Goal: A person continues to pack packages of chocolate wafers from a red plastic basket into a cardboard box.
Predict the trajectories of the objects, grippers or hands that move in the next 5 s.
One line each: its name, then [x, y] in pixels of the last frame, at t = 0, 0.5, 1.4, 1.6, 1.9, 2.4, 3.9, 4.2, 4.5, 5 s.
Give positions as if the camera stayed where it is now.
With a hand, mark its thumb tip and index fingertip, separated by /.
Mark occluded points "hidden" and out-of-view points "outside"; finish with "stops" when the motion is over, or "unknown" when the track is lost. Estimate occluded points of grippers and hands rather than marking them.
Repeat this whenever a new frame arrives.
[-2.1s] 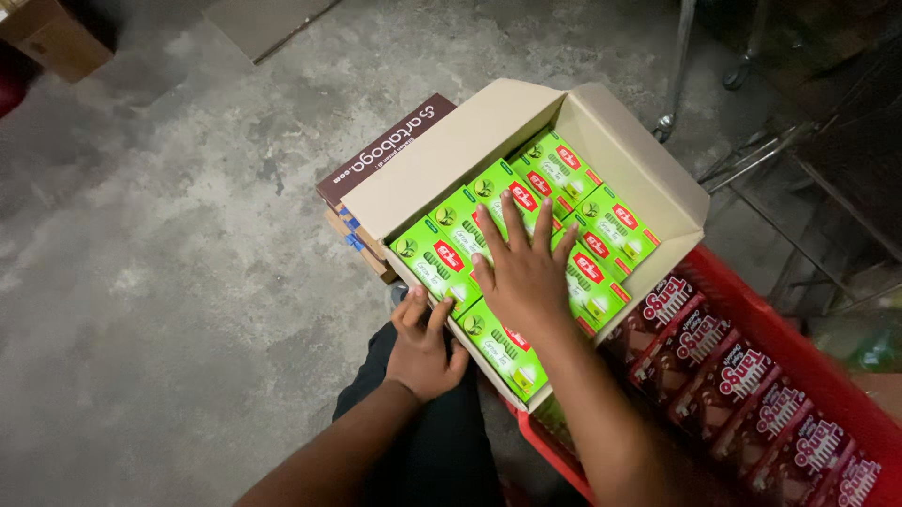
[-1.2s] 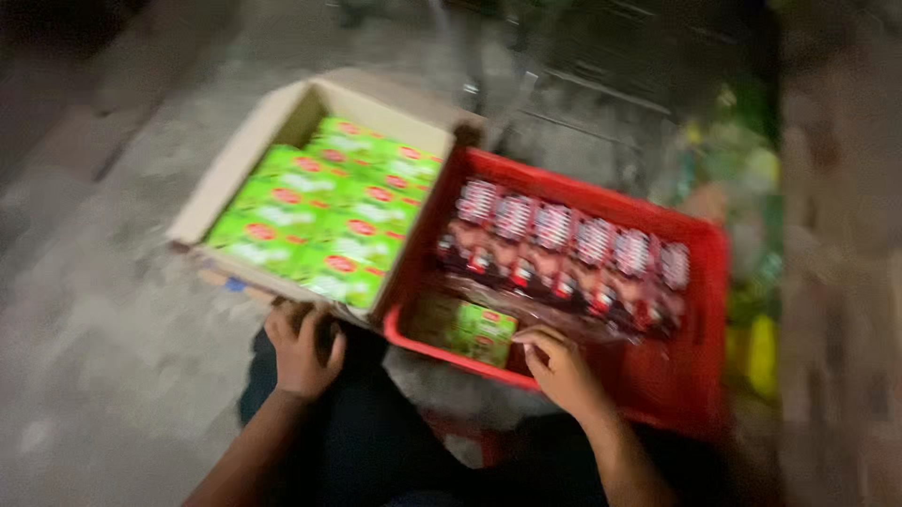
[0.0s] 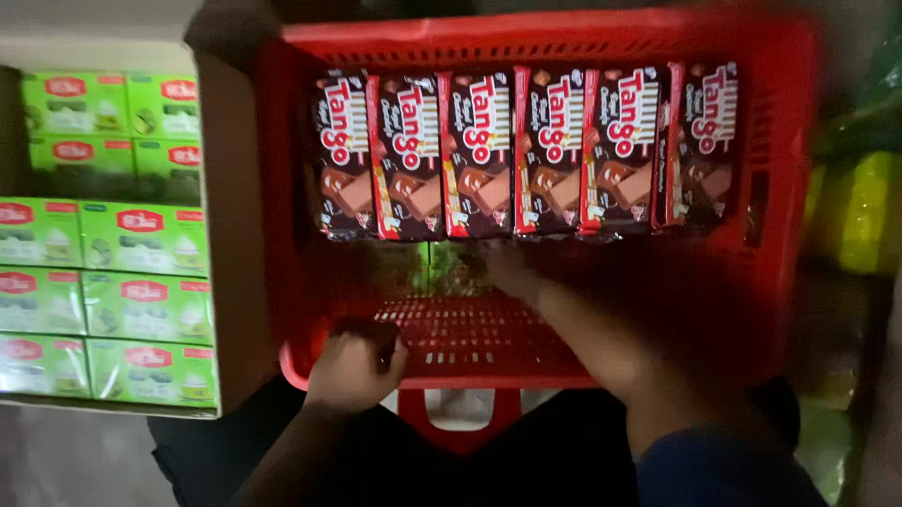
green tea box: [457, 268] [464, 257] [494, 328] [455, 398] [301, 423] outside [131, 171] stops
left hand: [408, 333]/[384, 360] [373, 363]/[362, 368] [352, 361]/[342, 358] [332, 404]/[326, 391] [153, 439]/[75, 412] [177, 423]/[130, 383] [195, 409]/[138, 377] [198, 407]/[124, 393] [335, 431]/[328, 421] [377, 357]/[350, 365]
right hand: [467, 283]/[475, 243] [470, 256]/[480, 248] [527, 369]/[504, 320] [509, 434]/[474, 381] [376, 467]/[344, 408] [13, 261]/outside [126, 306]/[84, 295] [421, 323]/[408, 315] [506, 333]/[501, 321] [459, 293]/[450, 291]

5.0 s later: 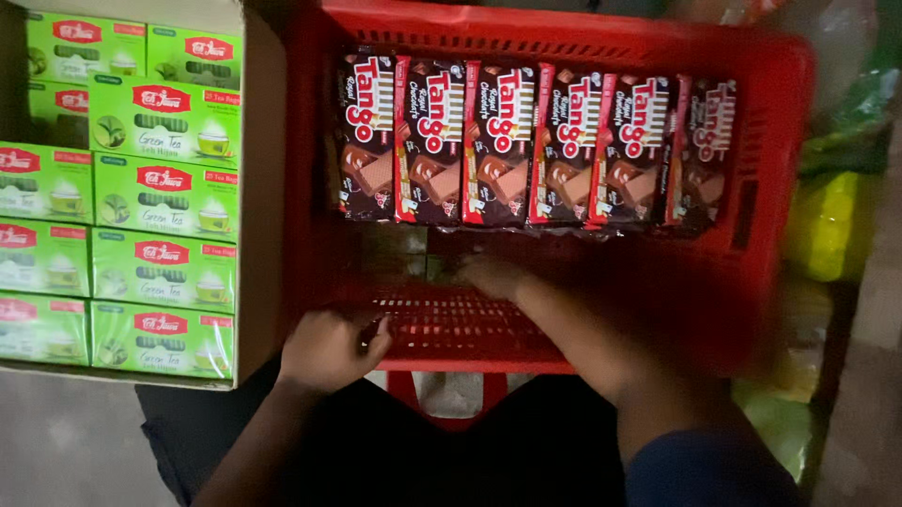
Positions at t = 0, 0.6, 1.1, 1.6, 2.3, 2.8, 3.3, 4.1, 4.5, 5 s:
green tea box: [448, 266] [448, 266] [448, 266] [450, 264] [430, 334] [214, 308] outside [7, 109] stops
left hand: [390, 337]/[359, 344] [390, 344]/[366, 347] [388, 340]/[368, 338] [386, 338]/[366, 343] [358, 338]/[346, 335] [112, 390]/[23, 388] [130, 364]/[62, 359] [134, 354]/[71, 357] [128, 355]/[69, 353] [127, 355]/[57, 355]
right hand: [457, 282]/[447, 281] [458, 251]/[456, 250] [461, 266]/[463, 253] [465, 266]/[469, 253] [467, 362]/[473, 315] [297, 354]/[317, 280] outside [27, 188]/outside outside [116, 322]/[96, 248]

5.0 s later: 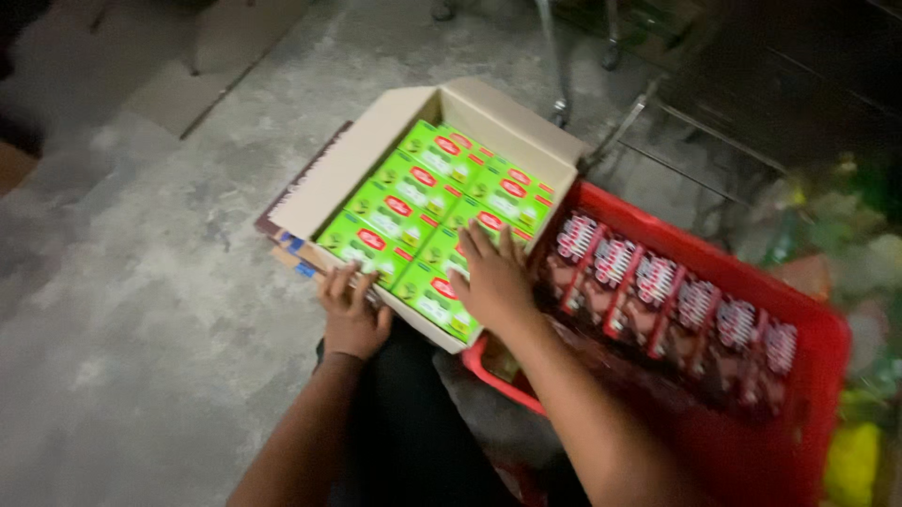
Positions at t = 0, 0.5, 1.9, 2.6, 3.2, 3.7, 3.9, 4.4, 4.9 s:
green tea box: [498, 361] [498, 361] [474, 378] [523, 372] [632, 387] [607, 319] [587, 218] [514, 144] [531, 152]
left hand: [384, 301]/[377, 276] [471, 383]/[472, 386] [546, 377]/[520, 385] [538, 374]/[511, 378] [543, 359]/[524, 363] [389, 309]/[368, 273] [389, 306]/[364, 268] [380, 307]/[368, 272] [378, 305]/[366, 274]
right hand: [452, 271]/[461, 231] [640, 423]/[629, 408] [512, 367]/[514, 372] [530, 391]/[547, 368] [638, 438]/[643, 399] [613, 373]/[638, 332] [593, 281]/[620, 243] [533, 191]/[536, 142] [553, 194]/[541, 153]

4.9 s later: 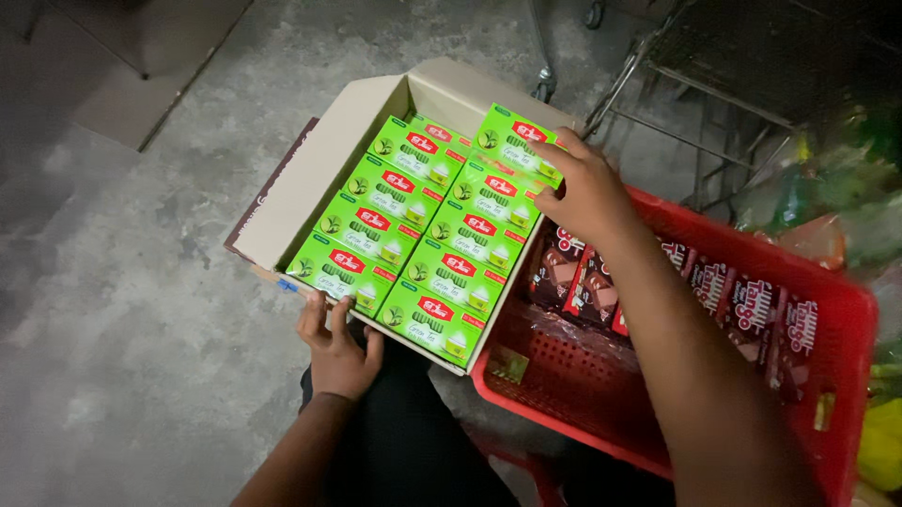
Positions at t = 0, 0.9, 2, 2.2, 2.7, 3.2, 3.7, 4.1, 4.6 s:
green tea box: [520, 145] [518, 163] stops
green tea box: [507, 363] [507, 363] [507, 363] [507, 363] [503, 348] [555, 355] [596, 288] [445, 82] [418, 94]
left hand: [366, 329]/[348, 300] [365, 327]/[349, 302] [394, 330]/[345, 300] [398, 332]/[360, 300] [403, 331]/[357, 297] [387, 329]/[345, 302] [368, 324]/[338, 299] [358, 324]/[351, 301] [355, 326]/[349, 303]
right hand: [549, 192]/[532, 145] [461, 211]/[502, 171] [506, 365]/[505, 365] [510, 380]/[514, 380] [516, 376]/[516, 373] [570, 391]/[539, 358] [626, 354]/[609, 287] [481, 157]/[471, 95] [456, 143]/[435, 90]

